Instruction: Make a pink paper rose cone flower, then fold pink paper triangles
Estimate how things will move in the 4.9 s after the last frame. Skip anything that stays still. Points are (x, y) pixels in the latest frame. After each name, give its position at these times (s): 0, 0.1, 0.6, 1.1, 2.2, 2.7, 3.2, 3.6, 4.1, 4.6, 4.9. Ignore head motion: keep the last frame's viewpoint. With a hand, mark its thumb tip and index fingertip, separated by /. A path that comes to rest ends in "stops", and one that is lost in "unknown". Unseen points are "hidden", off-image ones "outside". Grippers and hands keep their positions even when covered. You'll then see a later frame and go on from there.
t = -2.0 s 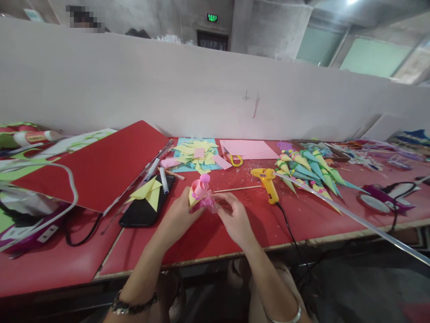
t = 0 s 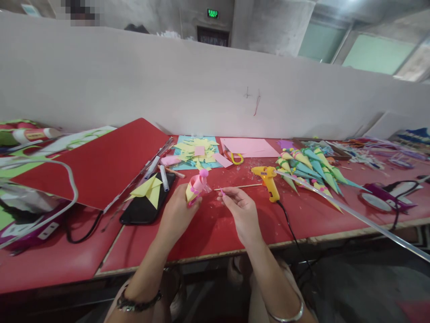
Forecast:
yellow paper cone with pink swirl top: (196, 187) (196, 187) (201, 186) (201, 189) (201, 189) (203, 190) (200, 190) (198, 189) (195, 187) (203, 190) (211, 190)
plastic bag of pink clay: (204, 192) (205, 193) (190, 195) (191, 195) (190, 195) (190, 195) (189, 196) (187, 197) (187, 197) (192, 197) (192, 197)
left hand: (198, 197)/(196, 193) (197, 195)/(196, 194) (218, 197)/(214, 202) (217, 198)/(216, 202) (217, 199)/(216, 199) (219, 200)/(212, 206) (218, 198)/(217, 199) (218, 196)/(212, 204) (216, 197)/(213, 199) (223, 199)/(216, 203) (229, 201)/(224, 204)
right hand: (224, 195)/(223, 191) (222, 196)/(222, 191) (217, 202)/(214, 197) (220, 202)/(212, 196) (232, 192)/(226, 191) (227, 195)/(225, 200) (226, 195)/(222, 200) (234, 191)/(231, 193) (237, 189)/(232, 191) (234, 192)/(229, 187) (233, 191)/(228, 187)

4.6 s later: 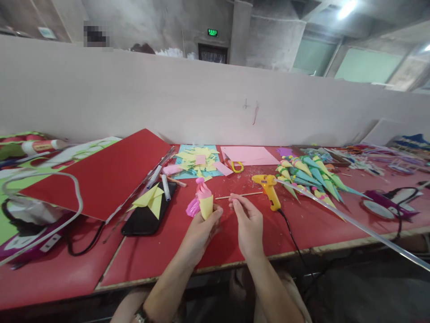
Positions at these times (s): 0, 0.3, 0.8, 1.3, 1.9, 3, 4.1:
yellow paper cone with pink swirl top: (205, 199) (213, 199) (220, 200) stops
left hand: (225, 208)/(218, 212) (231, 210)/(226, 213) (235, 216)/(232, 219) (236, 214)/(237, 208) (237, 217)/(238, 211) (234, 218)/(237, 208) (234, 217)/(234, 217)
right hand: (236, 200)/(230, 196) (235, 200)/(230, 196) (228, 205)/(223, 201) (224, 208)/(221, 203) (226, 206)/(230, 195) (226, 206)/(226, 193) (233, 201)/(233, 190)

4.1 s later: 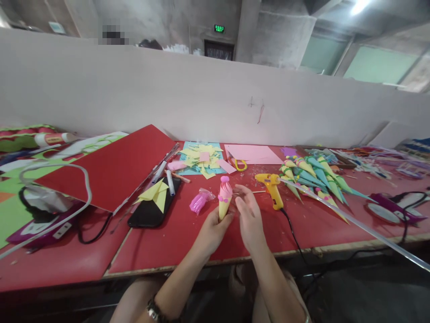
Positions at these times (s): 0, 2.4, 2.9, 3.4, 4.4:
yellow paper cone with pink swirl top: (224, 196) (212, 194) (211, 195) (203, 192) (213, 194)
left hand: (236, 213)/(236, 214) (227, 207)/(221, 214) (227, 206)/(219, 215) (220, 199)/(217, 211) (214, 196)/(221, 207)

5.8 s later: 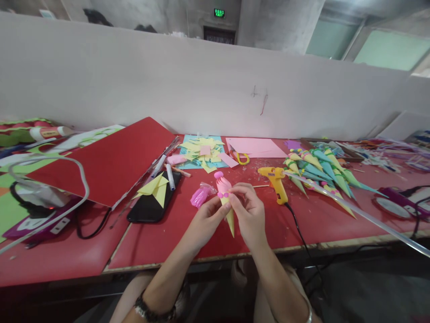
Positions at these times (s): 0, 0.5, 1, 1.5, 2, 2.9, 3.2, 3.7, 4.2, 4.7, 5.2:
yellow paper cone with pink swirl top: (225, 197) (224, 197) (225, 198) (224, 198) (223, 200) (222, 199) (222, 199) (190, 180) (204, 187) stops
plastic bag of pink clay: (202, 195) (202, 195) (202, 195) (202, 195) (202, 195) (202, 195) (202, 195) (205, 192) (214, 198) (214, 204) (215, 204)
left hand: (233, 202)/(237, 194) (233, 202)/(238, 194) (234, 206)/(238, 198) (233, 207)/(238, 199) (235, 210)/(237, 212) (232, 211)/(229, 220) (227, 208)/(232, 211) (203, 193)/(195, 193) (210, 205)/(203, 200) (209, 207)/(206, 200) (209, 208)/(209, 197)
right hand: (232, 195)/(230, 193) (231, 196)/(231, 190) (231, 196)/(232, 191) (231, 197)/(233, 189) (229, 198)/(231, 190) (228, 198)/(228, 192) (232, 195)/(227, 190) (227, 199)/(221, 184) (227, 198)/(220, 192) (224, 204)/(217, 200) (224, 206)/(218, 206)

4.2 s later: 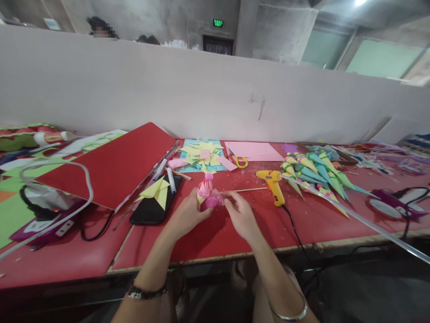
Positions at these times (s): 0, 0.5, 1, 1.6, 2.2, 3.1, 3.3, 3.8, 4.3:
left hand: (210, 207)/(204, 203) (210, 209)/(207, 202) (210, 210)/(209, 199) (214, 211)/(213, 201) (210, 207)/(207, 200) (225, 204)/(226, 200) (225, 206)/(226, 202) (223, 204)/(224, 201) (224, 200)/(222, 206)
right hand: (227, 201)/(220, 194) (224, 206)/(217, 202) (223, 208)/(218, 208) (224, 207)/(217, 205) (236, 195)/(231, 192) (227, 199)/(223, 195) (228, 200)/(224, 196) (228, 201)/(222, 196) (227, 202)/(220, 201)

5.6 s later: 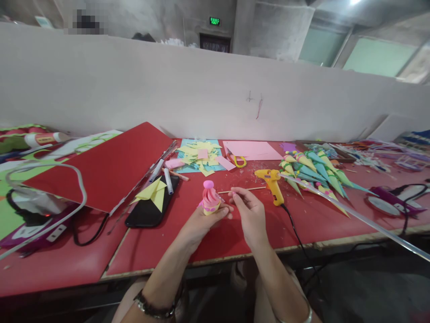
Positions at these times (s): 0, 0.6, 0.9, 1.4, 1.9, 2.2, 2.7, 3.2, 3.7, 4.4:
yellow paper cone with pink swirl top: (210, 199) (204, 195) (211, 195) (211, 197) (210, 197) (219, 201) (228, 206) (225, 195) stops
plastic bag of pink clay: (220, 203) (217, 200) (201, 204) (207, 204) stops
left hand: (231, 209)/(228, 210) (225, 199)/(217, 213) (232, 207)/(222, 214) (233, 210)/(227, 214) (233, 209)/(224, 216) (239, 217)/(229, 222) (246, 221)/(234, 231) (238, 206)/(228, 218) (236, 204)/(227, 218) (239, 207)/(228, 219)
right hand: (235, 194)/(231, 191) (234, 195)/(231, 194) (235, 194)/(232, 194) (232, 196)/(229, 195) (232, 196)/(228, 193) (237, 197)/(234, 198) (234, 200)/(232, 202) (233, 198)/(229, 196) (227, 201)/(224, 193) (232, 201)/(230, 193)

